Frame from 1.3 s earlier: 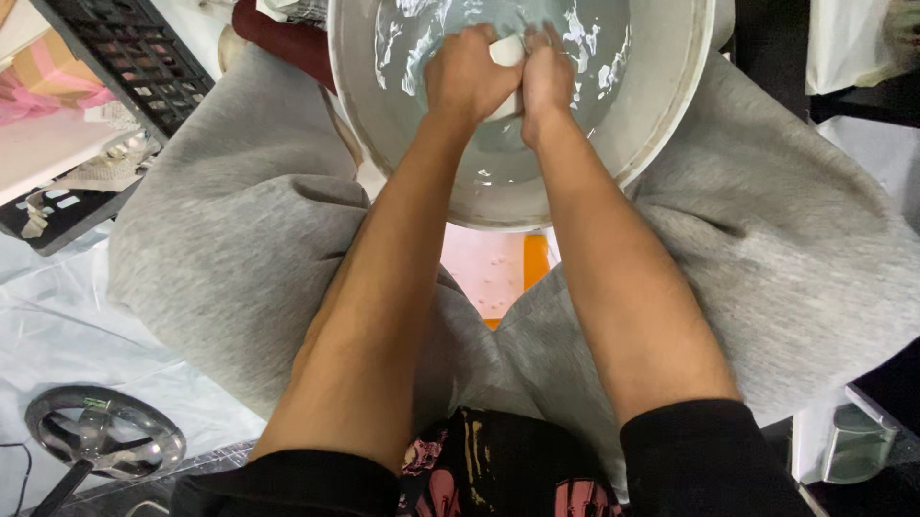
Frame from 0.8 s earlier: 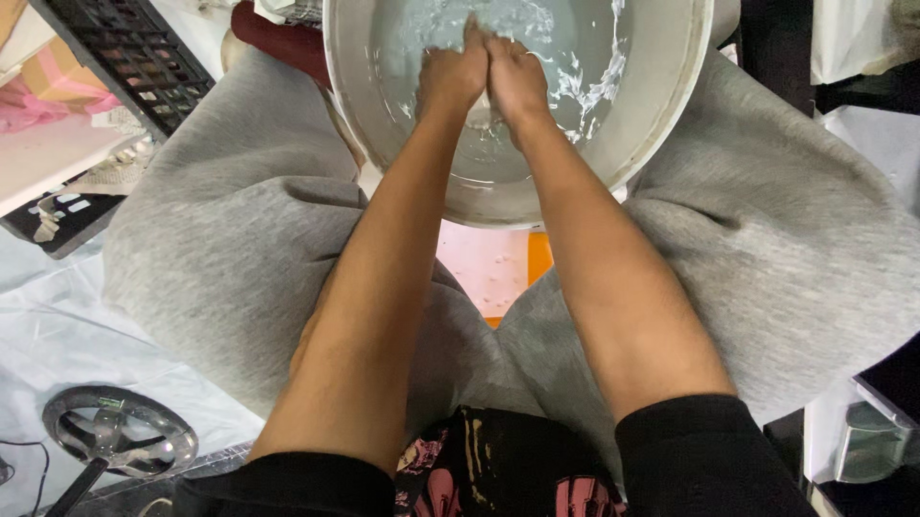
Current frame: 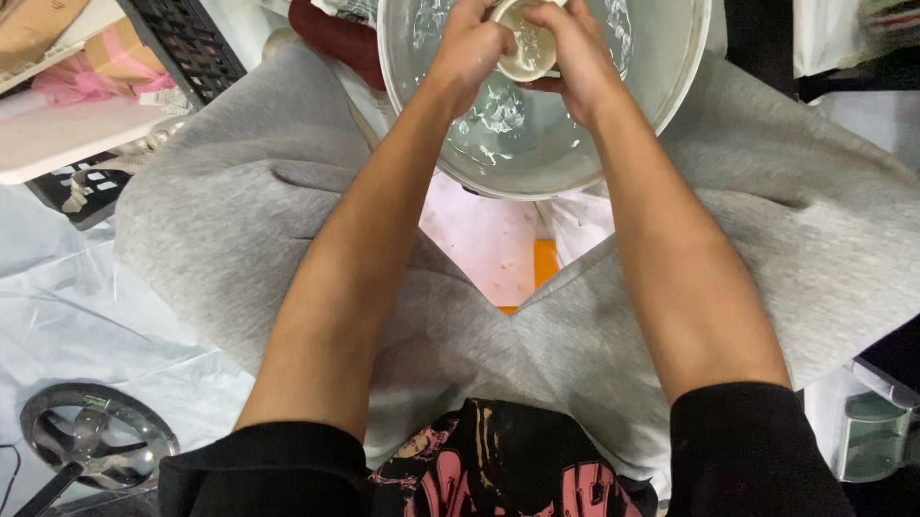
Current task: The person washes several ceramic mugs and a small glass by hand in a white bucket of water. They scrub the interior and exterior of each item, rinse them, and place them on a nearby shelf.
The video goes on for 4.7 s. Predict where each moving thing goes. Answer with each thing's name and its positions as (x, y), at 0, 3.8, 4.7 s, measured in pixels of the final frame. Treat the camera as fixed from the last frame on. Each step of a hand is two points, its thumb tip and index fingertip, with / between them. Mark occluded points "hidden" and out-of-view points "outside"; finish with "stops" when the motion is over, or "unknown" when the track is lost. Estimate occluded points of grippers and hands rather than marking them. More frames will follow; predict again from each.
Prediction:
white ceramic mug: (526, 40) outside hidden
right hand: (537, 15)/outside outside/(656, 9) unknown

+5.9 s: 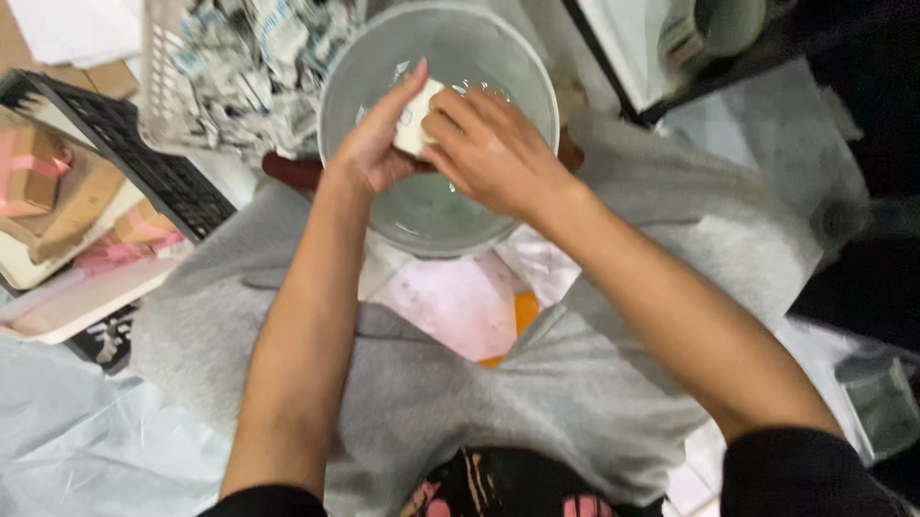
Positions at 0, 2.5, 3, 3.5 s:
white bowl with colorful pattern: hidden hidden (470, 148) (488, 164)
left hand: (416, 69)/(446, 93) outside (445, 159)/(437, 144) (473, 143)/(456, 136)
right hand: (426, 156)/(431, 132) (478, 189)/(463, 180) (509, 198)/(501, 174) (504, 165)/(504, 148)

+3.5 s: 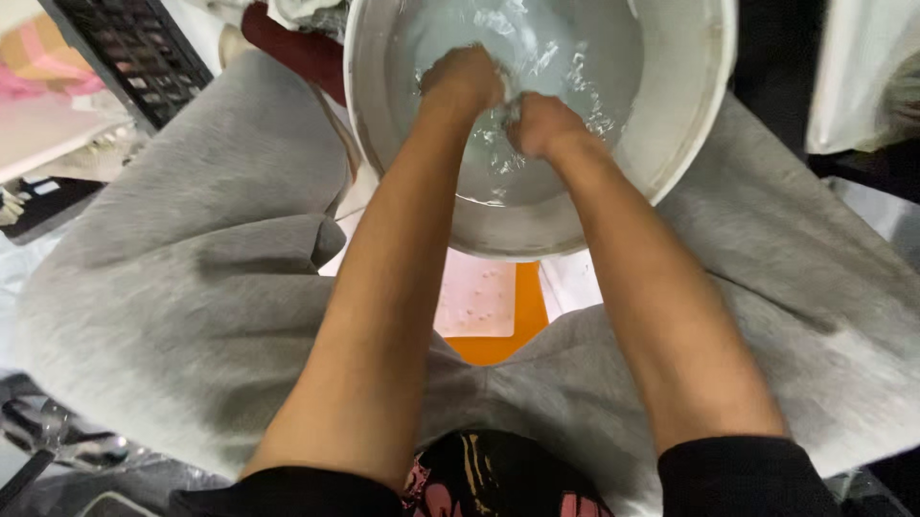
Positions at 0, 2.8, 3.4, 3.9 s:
white bowl with colorful pattern: (496, 122) (477, 130) (515, 93) (516, 86)
right hand: (514, 130)/(520, 109) (486, 191)/(493, 90) (472, 159)/(482, 151) (495, 138)/(502, 126)

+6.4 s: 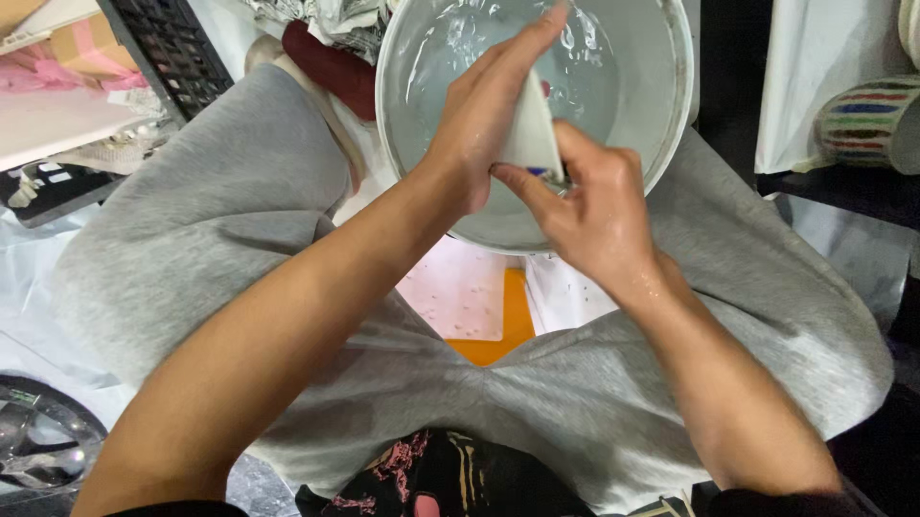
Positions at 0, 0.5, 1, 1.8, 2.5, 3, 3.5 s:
white bowl with colorful pattern: (532, 132) (535, 133) (558, 111) (591, 96) (578, 103) (615, 80) (638, 93)
left hand: (536, 36)/(545, 49) (531, 63)/(551, 57) (524, 96)/(559, 47) (563, 44)/(556, 28) (535, 84)/(582, 32) (572, 75)/(621, 10) (565, 119)/(612, 73)
right hand: (509, 173)/(518, 152) (511, 191)/(509, 140) (513, 175)/(525, 132) (601, 114)/(646, 41) (575, 117)/(595, 66) (659, 104)/(693, 30) (649, 77)/(687, 36)

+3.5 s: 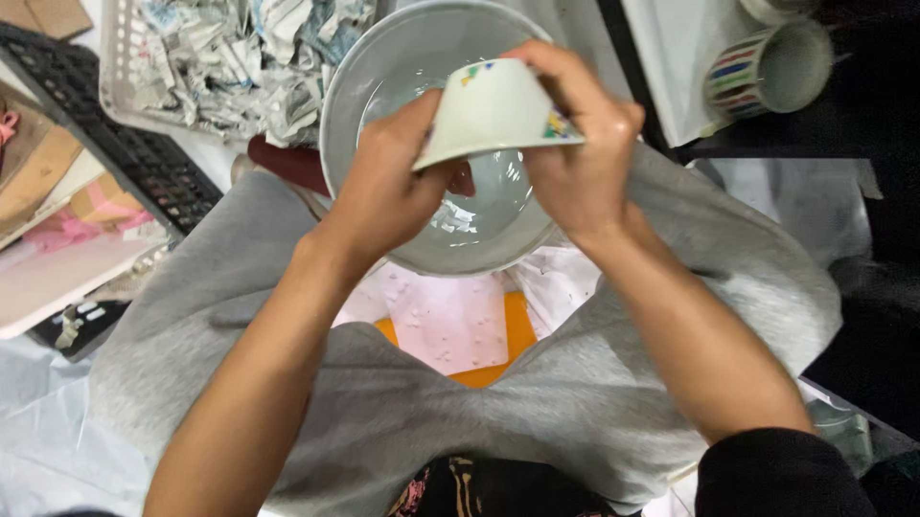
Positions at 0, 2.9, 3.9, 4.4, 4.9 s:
white bowl with colorful pattern: (496, 112) hidden outside stops
small clear stemmed glass: hidden (919, 122) outside outside (679, 89)
right hand: (516, 93)/(518, 56) (399, 241)/(400, 205) outside outside outside

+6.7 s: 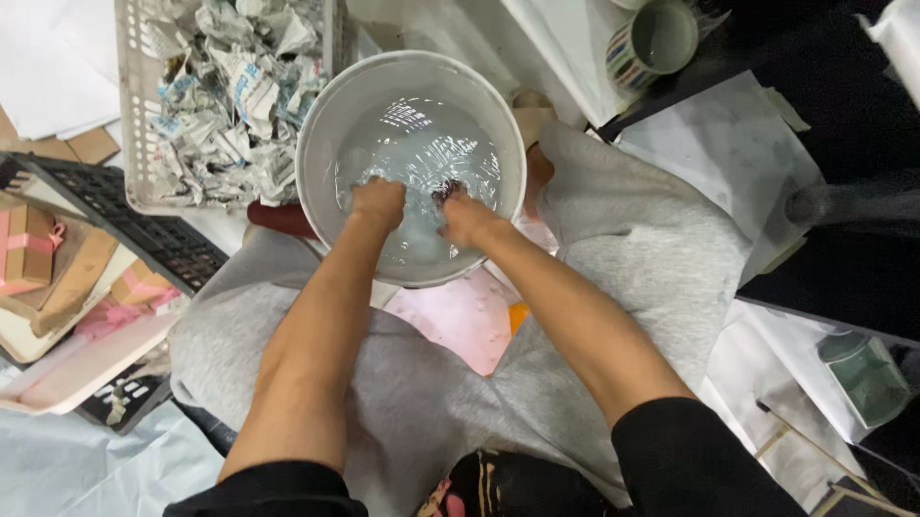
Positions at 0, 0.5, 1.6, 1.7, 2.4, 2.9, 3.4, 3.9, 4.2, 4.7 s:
small clear stemmed glass: hidden hidden hidden hidden outside outside (401, 140) hidden hidden hidden
small clear stemmed glass: outside outside outside outside outside outside (487, 165) hidden hidden hidden
left hand: (397, 208)/(399, 200) (399, 191)/(398, 176) outside outside outside (895, 182)/outside (407, 145)/(411, 123) (401, 163)/(400, 138) (395, 156)/(394, 135) (401, 170)/(399, 145)
right hand: (442, 234)/(450, 218) (449, 216)/(441, 199) outside outside outside outside (483, 142)/(468, 131) (454, 155)/(437, 145) (441, 161)/(435, 141) (439, 168)/(429, 130)

